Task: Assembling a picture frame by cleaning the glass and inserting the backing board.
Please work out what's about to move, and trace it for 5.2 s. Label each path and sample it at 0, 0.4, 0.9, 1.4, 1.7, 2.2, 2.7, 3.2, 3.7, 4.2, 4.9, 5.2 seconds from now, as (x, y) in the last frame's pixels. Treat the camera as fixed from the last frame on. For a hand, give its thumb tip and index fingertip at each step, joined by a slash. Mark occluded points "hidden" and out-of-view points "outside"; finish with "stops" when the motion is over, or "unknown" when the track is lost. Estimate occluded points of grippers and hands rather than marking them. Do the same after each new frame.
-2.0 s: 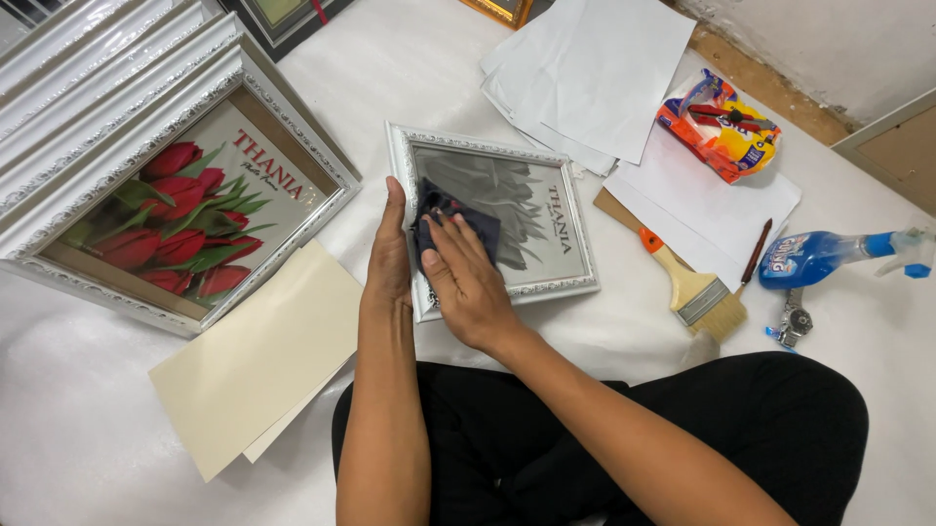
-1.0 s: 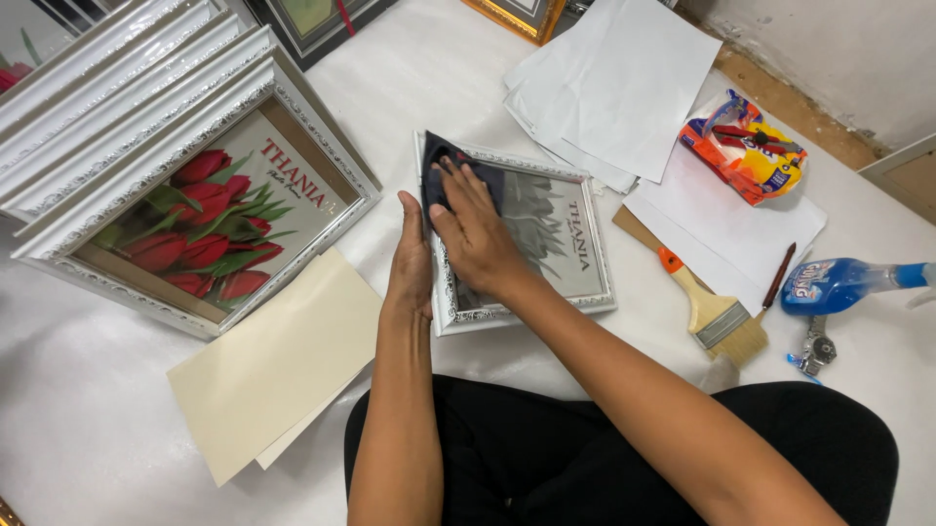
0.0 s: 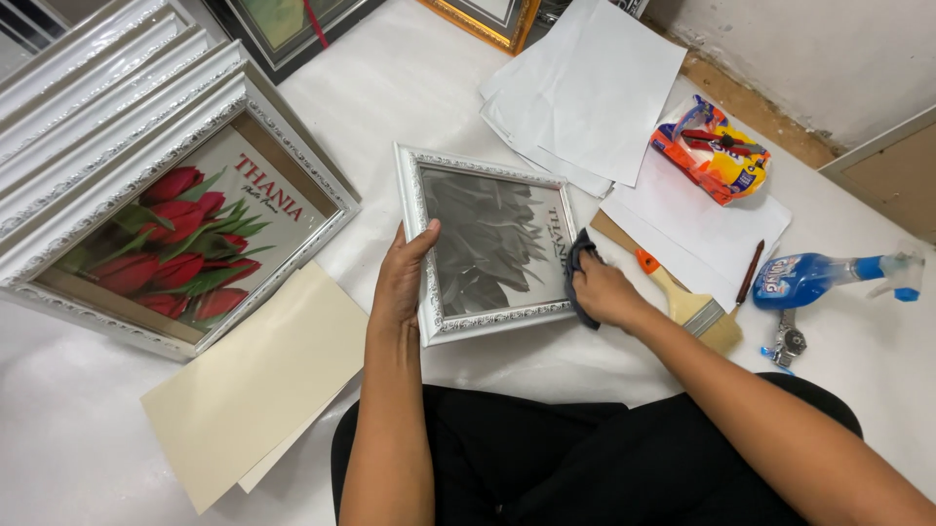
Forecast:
white ornate picture frame with grey tulip print: (490, 243) (500, 242) (493, 245) (496, 244) (506, 247) (526, 224) (627, 170) (657, 188) (670, 200) (672, 201) (691, 214) (687, 214)
dark grey cloth: (582, 275) (447, 286) (480, 167) (584, 292) (593, 349) (593, 349) (593, 349) (576, 318) (543, 291) (781, 276) (762, 107) (636, 145)
left hand: (430, 232)/(415, 212) (383, 228)/(421, 218) (370, 208)/(424, 196) (393, 209)/(416, 205) (445, 246)/(430, 211) (387, 246)/(394, 232) (467, 259)/(466, 278) (569, 336)/(552, 312) (527, 296)/(518, 292) (745, 298)/(709, 258) (706, 119)/(712, 99) (611, 143)/(609, 132)
right hand: (574, 277)/(577, 257) (447, 312)/(430, 262) (474, 176)/(469, 151) (588, 304)/(577, 276) (618, 289)/(601, 272) (649, 226)/(630, 211) (734, 200)/(707, 175) (734, 203)/(724, 189) (736, 181)/(716, 201) (790, 171)/(737, 193) (774, 195)/(720, 234) (740, 221)/(719, 228)

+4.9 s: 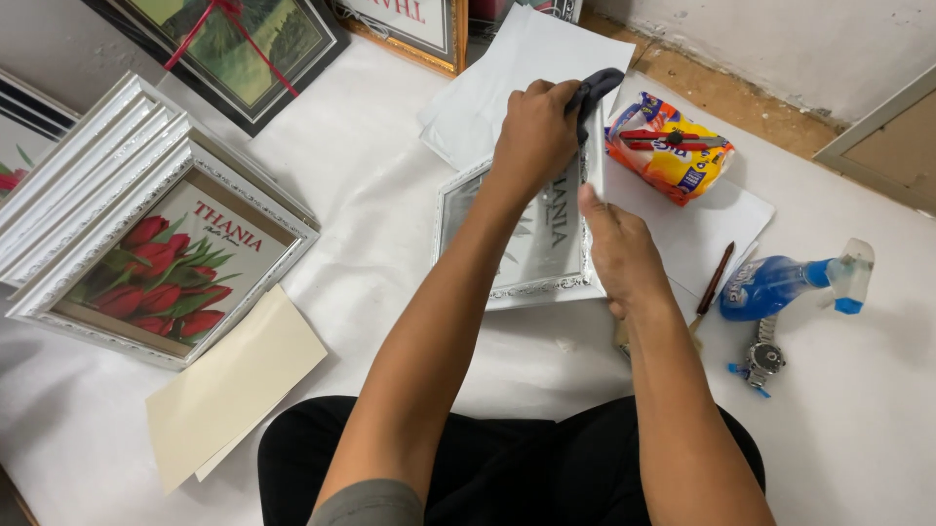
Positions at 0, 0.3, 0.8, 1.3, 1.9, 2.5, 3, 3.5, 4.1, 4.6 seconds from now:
white ornate picture frame with grey tulip print: (524, 216) (525, 217) (509, 215) (492, 207) (489, 199) (483, 206) (479, 200) (487, 206) (491, 211) (529, 204)
dark grey cloth: (591, 96) (523, 146) (432, 256) (491, 275) (464, 279) (416, 281) (420, 195) (543, 104) (555, 269) (515, 393)
left hand: (569, 112)/(577, 90) (516, 144)/(519, 133) (437, 259)/(429, 247) (496, 292)/(483, 252) (480, 296)/(451, 266) (410, 290)/(411, 273) (409, 200)/(414, 190) (537, 99)/(534, 101) (553, 324)/(557, 275) (516, 386)/(537, 368)
right hand: (594, 191)/(572, 233) (574, 220)/(568, 228) (562, 212)/(559, 224) (579, 173)/(567, 193) (576, 172)/(554, 203) (527, 205)/(536, 223) (526, 208)/(531, 227) (578, 175)/(570, 240) (619, 134)/(547, 174) (589, 229)/(592, 210)

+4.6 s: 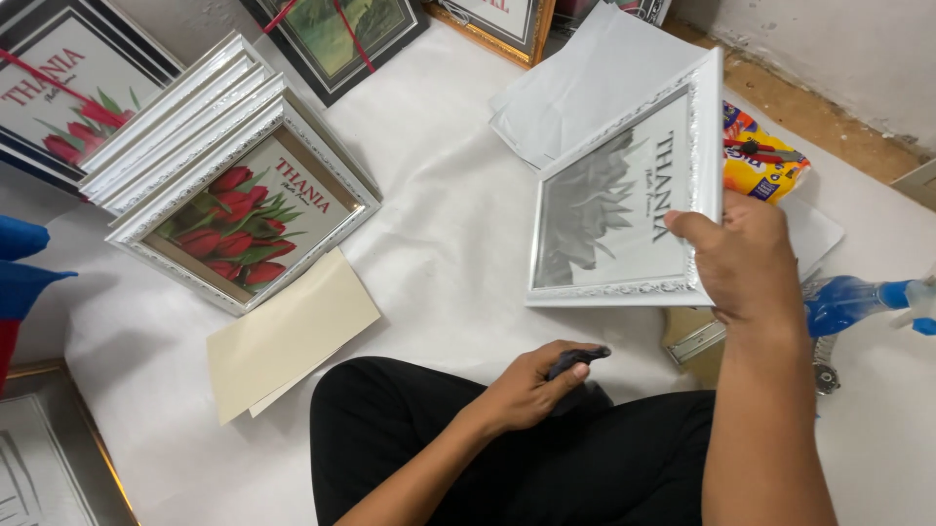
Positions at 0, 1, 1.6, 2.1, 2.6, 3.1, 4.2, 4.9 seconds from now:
white ornate picture frame with grey tulip print: (620, 197) (495, 235) (510, 252) (514, 252) (511, 250) (521, 247) (516, 247) (509, 251)
dark grey cloth: (576, 377) (566, 383) (573, 372) (542, 359) stops
paintbrush with orange-tipped handle: (690, 333) (690, 333) (690, 333) (690, 333) (665, 328) (392, 283) (576, 234) (385, 206)
left hand: (586, 366)/(602, 355) (429, 246)/(407, 251) (432, 256)/(419, 270) (434, 268)/(422, 279) (435, 286)/(423, 287) (435, 280)/(426, 280) (442, 281)/(418, 267) (418, 261)/(402, 250)
right hand: (680, 225)/(681, 209) (538, 367)/(550, 355) (548, 342)/(543, 352) (631, 318)/(660, 304) (671, 307)/(687, 308) (441, 286)/(435, 270) (610, 220)/(622, 228) (427, 202)/(427, 203)

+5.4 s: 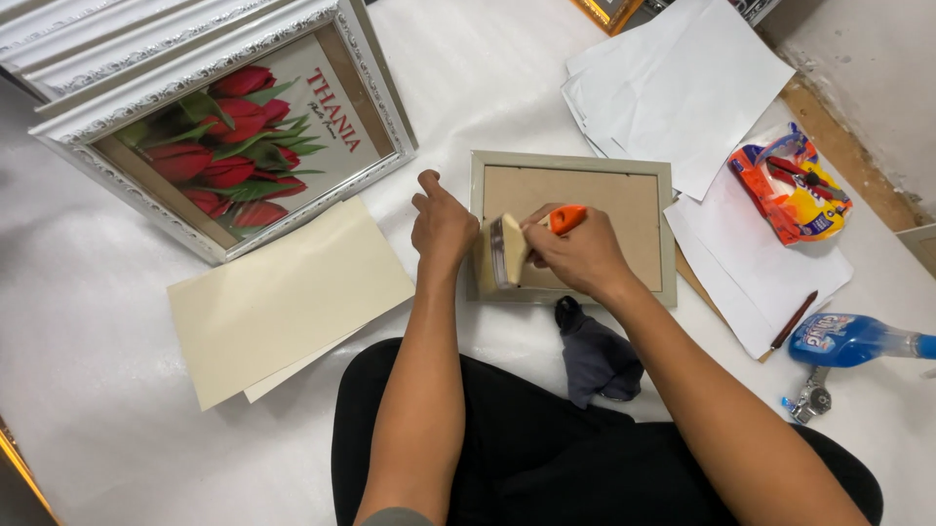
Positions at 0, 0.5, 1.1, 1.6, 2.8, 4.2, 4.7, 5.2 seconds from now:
paintbrush with orange-tipped handle: (518, 244) (514, 261) (674, 249) (675, 215) (647, 249) (543, 193) (738, 349) (718, 341)
left hand: (452, 219)/(433, 180) (467, 219)/(442, 195) (476, 232)/(450, 203) (477, 240)/(459, 205) (464, 203)/(445, 195) (463, 213)/(454, 211) (478, 226)/(456, 225) (476, 245)/(459, 238)
right hand: (535, 235)/(524, 232) (525, 260)/(515, 247) (699, 247)/(687, 234) (683, 197)/(693, 216) (670, 243)/(663, 240) (553, 190)/(548, 186) (675, 353)/(681, 340) (584, 387)/(573, 328)

